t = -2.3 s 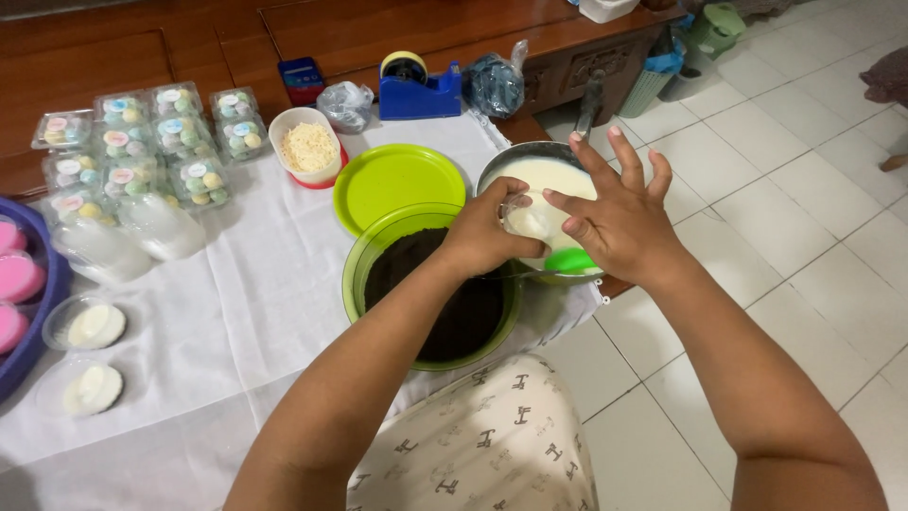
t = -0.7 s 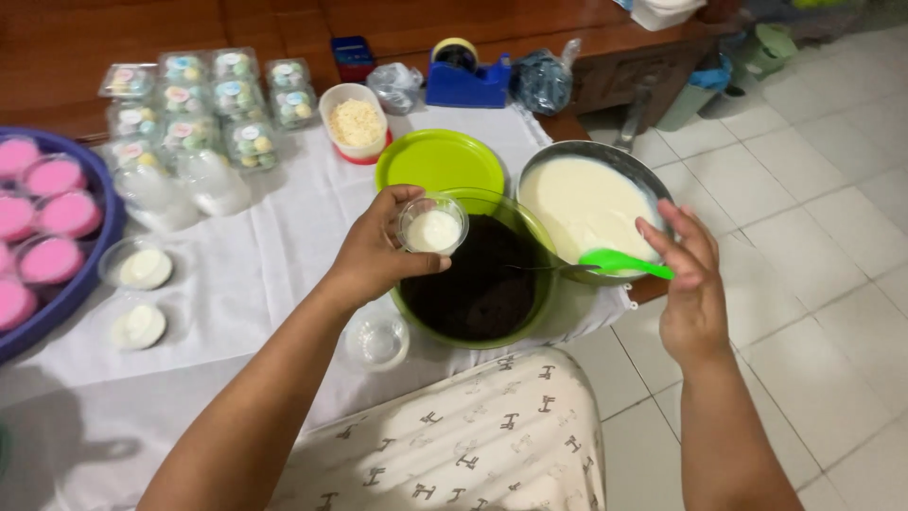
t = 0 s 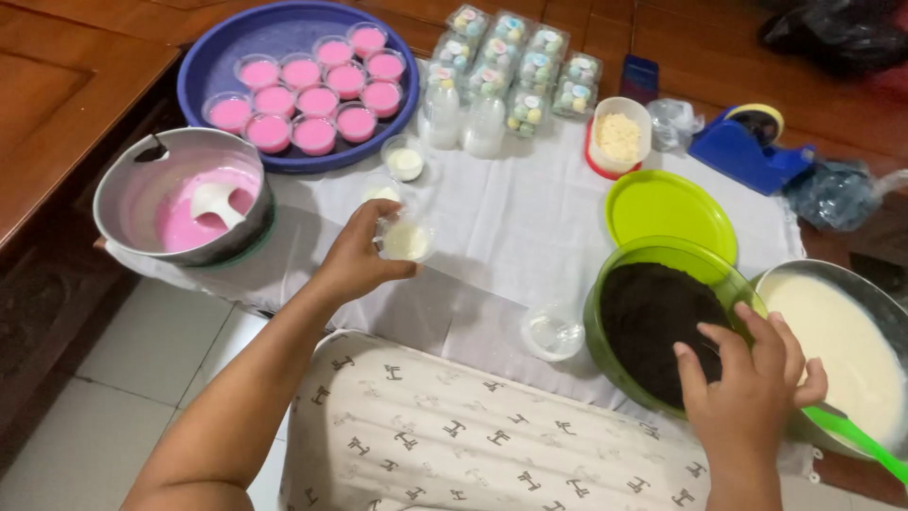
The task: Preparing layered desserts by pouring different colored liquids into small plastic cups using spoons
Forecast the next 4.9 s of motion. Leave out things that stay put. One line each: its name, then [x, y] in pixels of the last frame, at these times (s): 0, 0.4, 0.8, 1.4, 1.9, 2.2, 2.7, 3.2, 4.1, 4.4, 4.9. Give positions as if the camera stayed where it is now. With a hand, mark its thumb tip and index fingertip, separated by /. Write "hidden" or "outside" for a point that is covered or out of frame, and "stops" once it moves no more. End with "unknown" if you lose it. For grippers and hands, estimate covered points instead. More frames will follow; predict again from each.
small clear plastic cup: [404, 238] [353, 241] [353, 241] [354, 241] [360, 245] stops
metal spoon: [813, 399] [813, 399] [813, 399] [813, 399] [813, 399] [813, 399] [813, 399] [813, 399] [759, 345] [718, 372] [730, 361]
left hand: [411, 272]/[399, 211] [367, 266]/[339, 216] [368, 268]/[340, 216] [369, 271]/[335, 210] [325, 197]/[331, 183] [343, 194]/[348, 185] [537, 366]/[571, 292] [533, 352]/[565, 299] [542, 298]/[544, 292] [529, 308]/[532, 306] [524, 313]/[549, 303]
right hand: [679, 351]/[703, 332] [684, 352]/[707, 345] [682, 353]/[704, 346] [678, 357]/[702, 346] [689, 345]/[704, 362] [647, 401]/[667, 367] [568, 430]/[589, 400] [535, 425]/[555, 434] [790, 362]/[786, 369] [718, 381]/[716, 375] [751, 384]/[748, 381]

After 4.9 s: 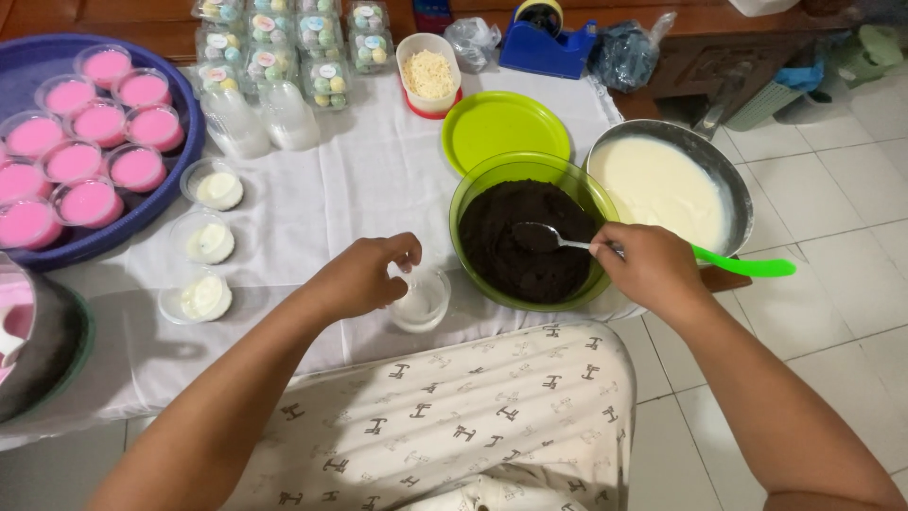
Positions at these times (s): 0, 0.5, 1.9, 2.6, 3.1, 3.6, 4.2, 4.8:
small clear plastic cup: [420, 291] [424, 232] [533, 247] [523, 231] [520, 227] [522, 226] stops
metal spoon: [570, 243] [566, 262] [584, 233] [569, 234] [577, 230] [584, 225] [586, 227] [589, 219]
left hand: [392, 285]/[412, 264] [438, 262]/[413, 170] [530, 288]/[544, 224] [542, 273]/[509, 190] [545, 262]/[499, 195] [552, 260]/[498, 203] [544, 258]/[492, 170] [542, 247]/[503, 165]
right hand: [602, 251]/[600, 249] [582, 266]/[581, 264] [610, 226]/[626, 226] [598, 233]/[611, 232] [599, 228]/[612, 233] stops

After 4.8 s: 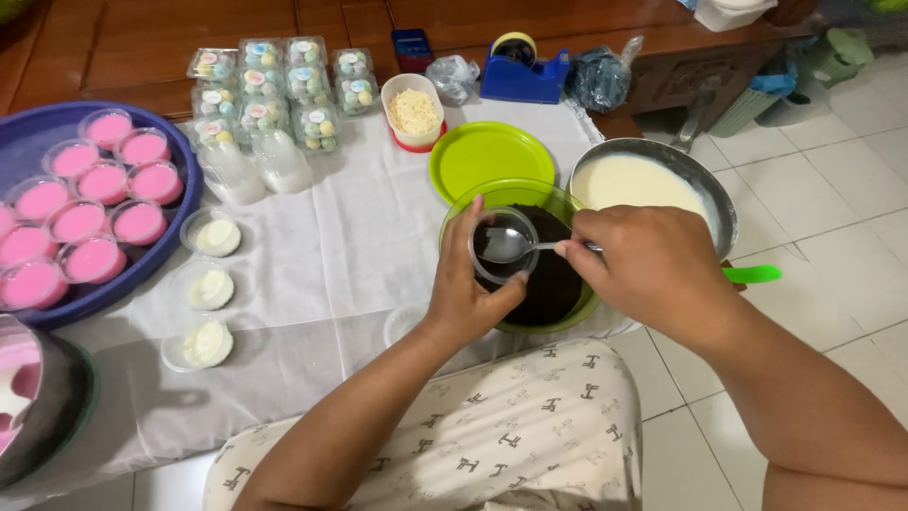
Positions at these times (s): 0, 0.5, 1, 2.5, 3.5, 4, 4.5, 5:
small clear plastic cup: [502, 244] [453, 221] [476, 235] [494, 272] [445, 210] [484, 212] [496, 212] [527, 219]
green plastic spoon: [746, 275] [746, 275] [746, 275] [746, 275] [746, 275] [691, 254] [713, 220] [692, 241]
metal spoon: [543, 246] [600, 222] [614, 227] [565, 253] [604, 239] [595, 278] stops
left hand: [523, 270]/[477, 196] [443, 238]/[447, 169] [484, 275]/[478, 195] [484, 322]/[501, 238] [437, 229]/[451, 149] [495, 256]/[489, 158] [506, 261]/[511, 172] [543, 265]/[533, 185]
right hand: [574, 244]/[589, 252] [633, 230]/[650, 252] [651, 235]/[670, 246] [599, 237]/[619, 247] [641, 246]/[651, 245] [686, 242]/[701, 218] [730, 242]/[725, 230] [710, 246]/[699, 258]

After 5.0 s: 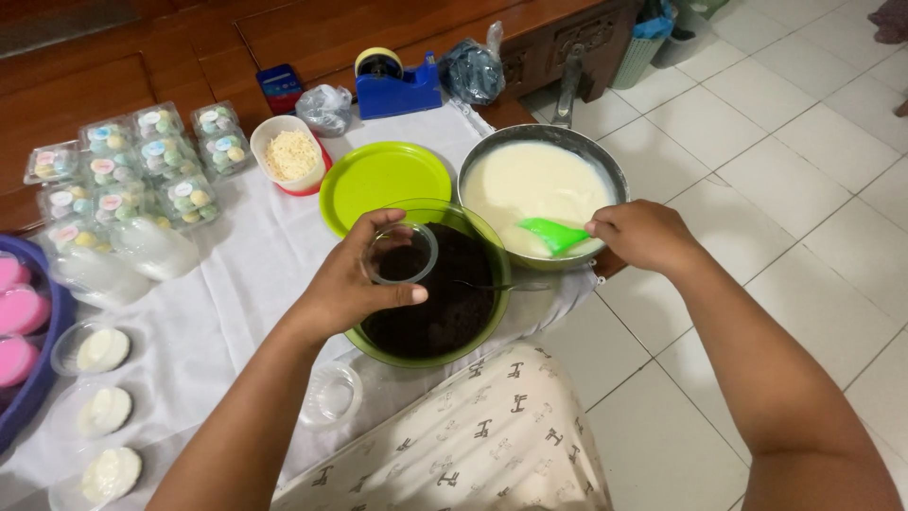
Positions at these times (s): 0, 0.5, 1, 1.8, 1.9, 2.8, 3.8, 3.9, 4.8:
small clear plastic cup: [400, 255] [458, 214] [490, 195] [494, 202] [499, 203] [512, 203] [502, 214] [502, 213] [511, 217]
green plastic spoon: [567, 236] [597, 203] [599, 207] [615, 192] [617, 187] [562, 186] [572, 189] [569, 192] [586, 183]
left hand: [426, 301]/[401, 216] [482, 251]/[446, 175] [516, 223]/[479, 172] [519, 229]/[484, 178] [519, 234]/[490, 179] [517, 243]/[501, 172] [515, 243]/[495, 188] [514, 243]/[493, 193] [523, 249]/[498, 186]
right hand: [599, 226]/[596, 238] [637, 208]/[630, 224] [642, 213]/[637, 224] [661, 203]/[651, 214] [663, 196]/[657, 206] [606, 191]/[612, 186] [611, 199]/[623, 196] [609, 202]/[619, 197] [614, 205]/[614, 204]

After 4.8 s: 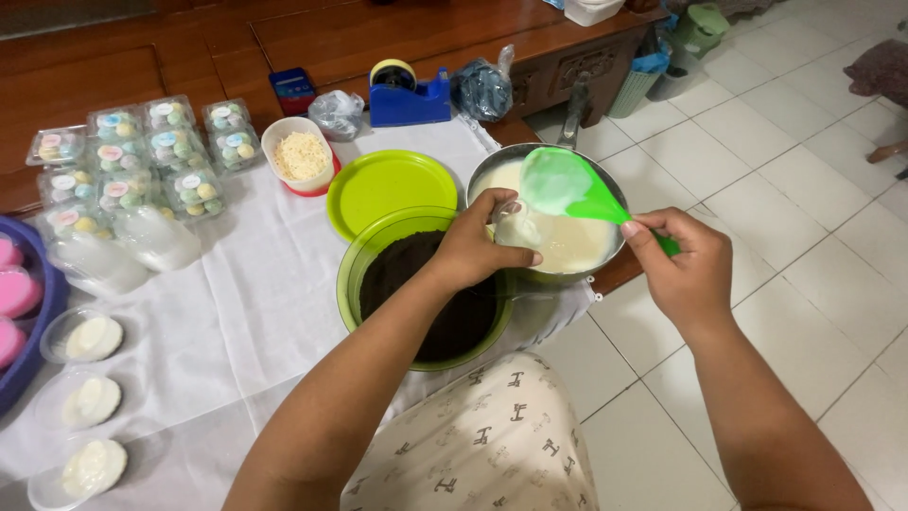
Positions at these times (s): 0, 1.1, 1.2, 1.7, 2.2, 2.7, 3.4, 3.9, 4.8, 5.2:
small clear plastic cup: [522, 230] [377, 223] [322, 248] [59, 457] outside outside outside outside outside outside
green plastic spoon: [599, 202] [569, 261] [542, 272] stops
left hand: [533, 262]/[511, 198] [387, 259]/[371, 188] [343, 285]/[315, 211] [142, 458]/[67, 406] outside outside outside/[42, 509] outside [107, 325]/[70, 336] [125, 365]/[50, 356]
right hand: [626, 224]/[626, 223] [591, 255]/[600, 263] [564, 251]/[574, 232] [375, 362]/[365, 343] [379, 365]/[369, 351] [385, 361]/[376, 349] [387, 365]/[379, 351] [389, 371]/[379, 352] [393, 374]/[383, 357] [393, 370]/[387, 355]

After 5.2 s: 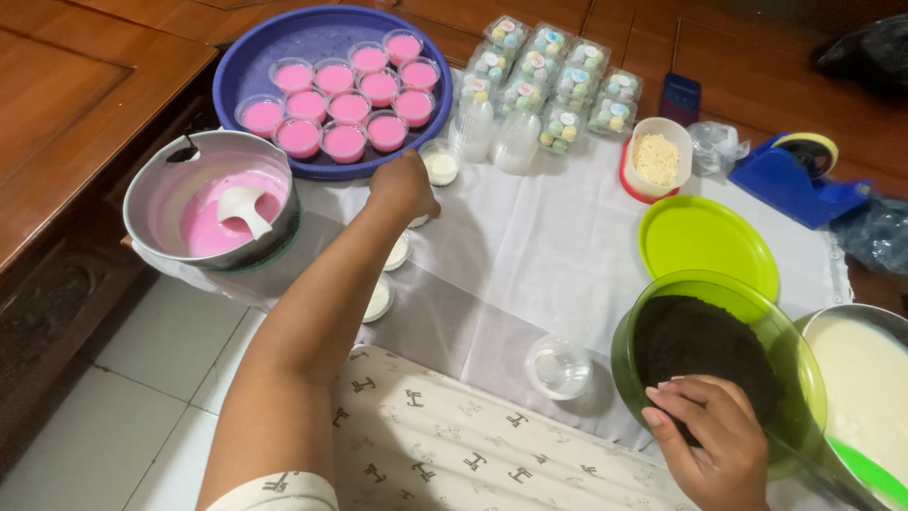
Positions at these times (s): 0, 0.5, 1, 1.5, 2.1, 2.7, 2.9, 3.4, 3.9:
small clear plastic cup: [559, 368] [559, 368] [559, 368] [563, 371] [554, 375] [549, 370] [557, 367] [703, 349] [718, 365]
metal spoon: [819, 468] [819, 468] [786, 442] [763, 424] [736, 414] [764, 418] [766, 420] [859, 421] [814, 395]
left hand: [432, 213]/[405, 172] [397, 262]/[377, 240] [466, 274]/[434, 235] [535, 394]/[571, 351] [536, 404]/[561, 352] [525, 394]/[557, 344] [552, 396]/[567, 330] [689, 394]/[721, 308] [708, 409]/[738, 341]
right hand: [645, 414]/[653, 399] [649, 416]/[654, 399] [719, 393]/[744, 368] [805, 448]/[797, 447] [750, 426]/[748, 417] [793, 444]/[785, 440] [796, 449]/[787, 446] [897, 450]/[893, 455] [851, 398]/[862, 427]

